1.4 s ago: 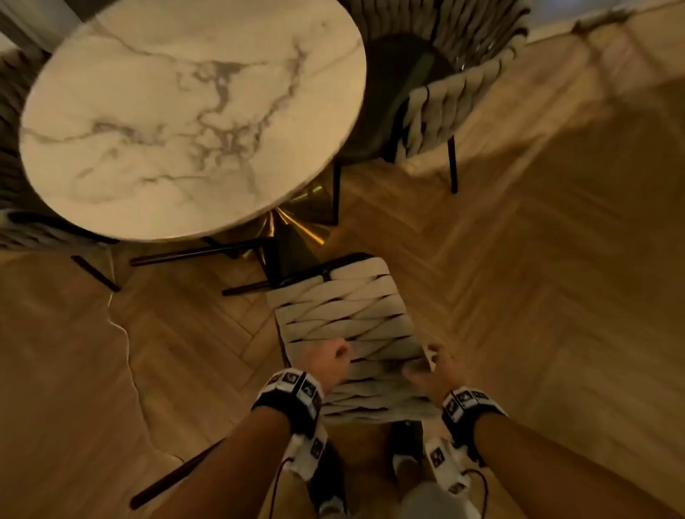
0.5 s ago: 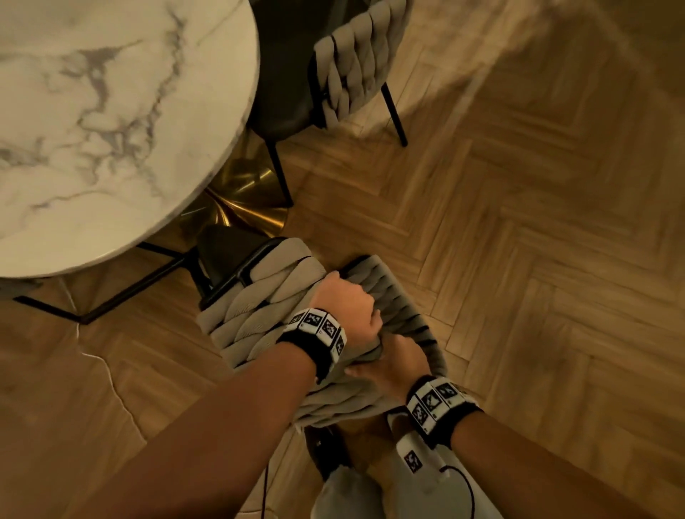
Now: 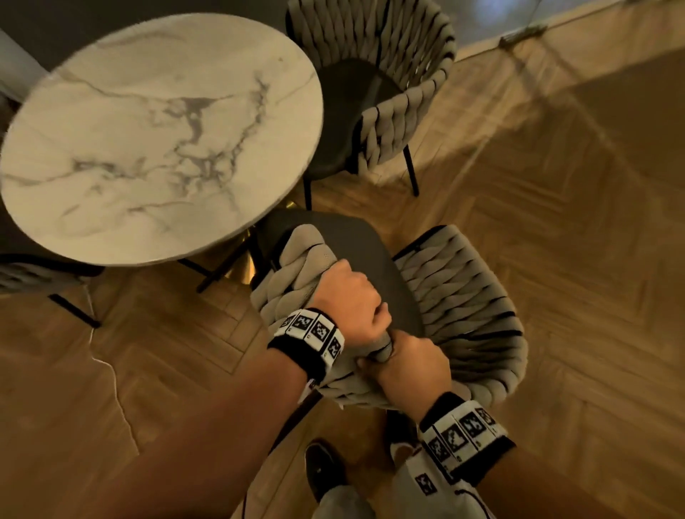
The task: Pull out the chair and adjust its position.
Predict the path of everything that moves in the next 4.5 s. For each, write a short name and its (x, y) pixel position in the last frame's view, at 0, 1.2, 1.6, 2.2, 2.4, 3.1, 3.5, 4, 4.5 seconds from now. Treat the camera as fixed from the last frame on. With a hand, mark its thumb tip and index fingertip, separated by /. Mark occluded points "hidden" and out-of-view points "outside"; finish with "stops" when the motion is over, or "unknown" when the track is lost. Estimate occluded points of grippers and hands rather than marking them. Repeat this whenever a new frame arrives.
gray woven armchair: (375, 300) (233, 402) (238, 399) (238, 380) (237, 360) (236, 327) (231, 334) (226, 342) (221, 350)
left hand: (386, 304)/(355, 317) (144, 464)/(128, 454) (142, 469)/(124, 468) (128, 450)/(120, 460) (128, 432)/(118, 444) (137, 395)/(122, 409) (131, 398)/(110, 413) (166, 433)/(99, 418) (171, 451)/(99, 433)
right hand: (359, 359)/(379, 351) (263, 432)/(265, 427) (336, 405)/(340, 398) (362, 381)/(395, 368) (357, 361)/(392, 345) (352, 318)/(381, 306) (340, 327)/(371, 314) (340, 338)/(370, 304) (327, 361)/(366, 312)

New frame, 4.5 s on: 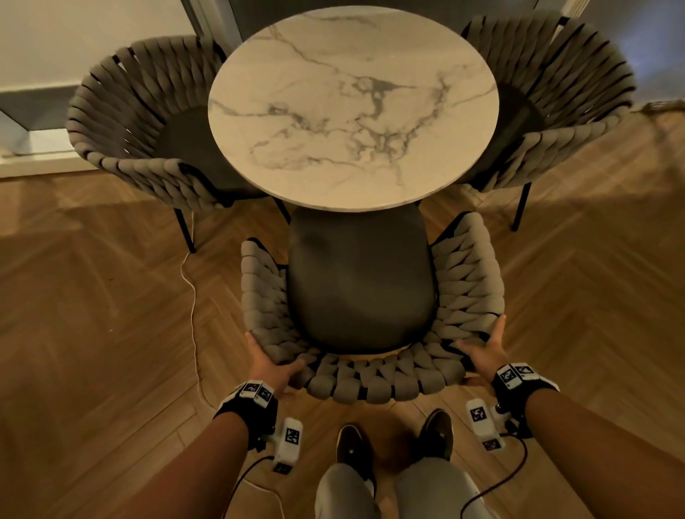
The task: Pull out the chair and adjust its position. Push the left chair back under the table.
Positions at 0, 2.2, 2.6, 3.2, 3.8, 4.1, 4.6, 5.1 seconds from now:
left hand: (302, 369)/(248, 331) (298, 368)/(245, 334) (303, 363)/(249, 327) (298, 362)/(249, 327) (261, 320)/(260, 326) (228, 279)/(230, 285) (146, 194)/(148, 201) (132, 162)/(127, 155)
right hand: (455, 344)/(503, 314) (450, 343)/(472, 330) (482, 304)/(465, 328) (461, 354)/(494, 321) (400, 282)/(396, 277) (341, 248)/(334, 243) (213, 182)/(205, 181) (154, 161)/(166, 147)

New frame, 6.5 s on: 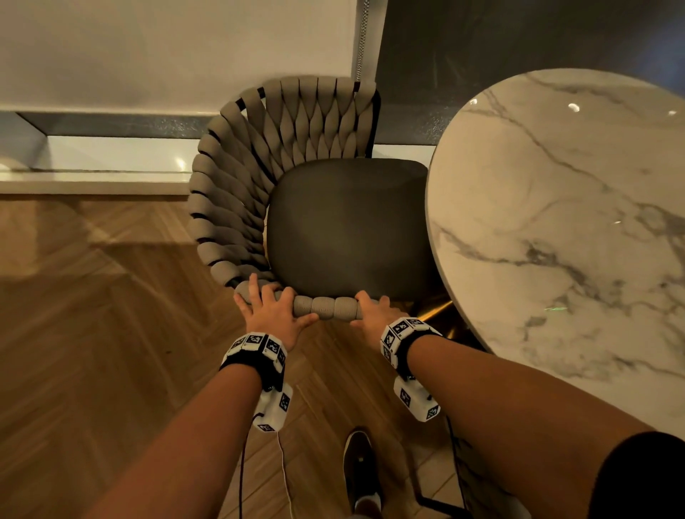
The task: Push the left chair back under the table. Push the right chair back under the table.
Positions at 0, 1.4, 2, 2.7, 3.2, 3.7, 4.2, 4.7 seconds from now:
gray woven armchair: (312, 212) (322, 213) (322, 216) (319, 215) (318, 226) stops
left hand: (317, 312)/(292, 298) (312, 313)/(294, 292) (313, 313)/(293, 294) (313, 315)/(291, 293) (315, 351)/(305, 331) unknown
right hand: (353, 323)/(357, 306) (351, 324)/(354, 307) (352, 325)/(353, 306) (354, 326)/(355, 306) (400, 369)/(393, 362) unknown

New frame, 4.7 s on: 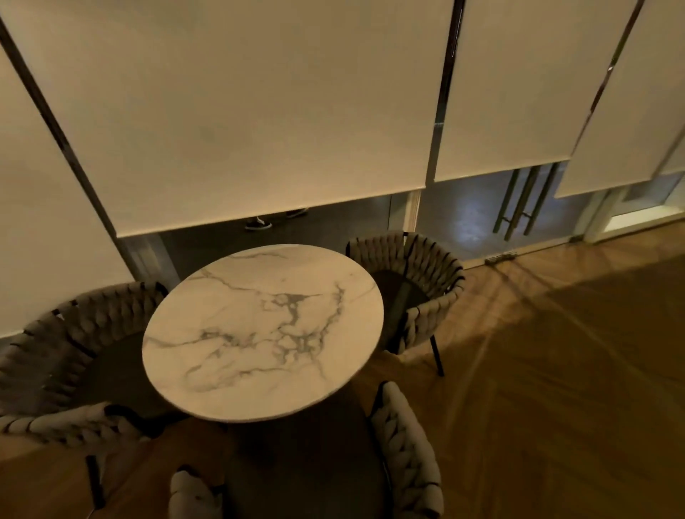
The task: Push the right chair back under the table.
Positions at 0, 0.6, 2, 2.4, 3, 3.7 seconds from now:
gray woven armchair: (407, 294) (407, 294) (407, 294) (405, 279) (402, 282) (403, 285)

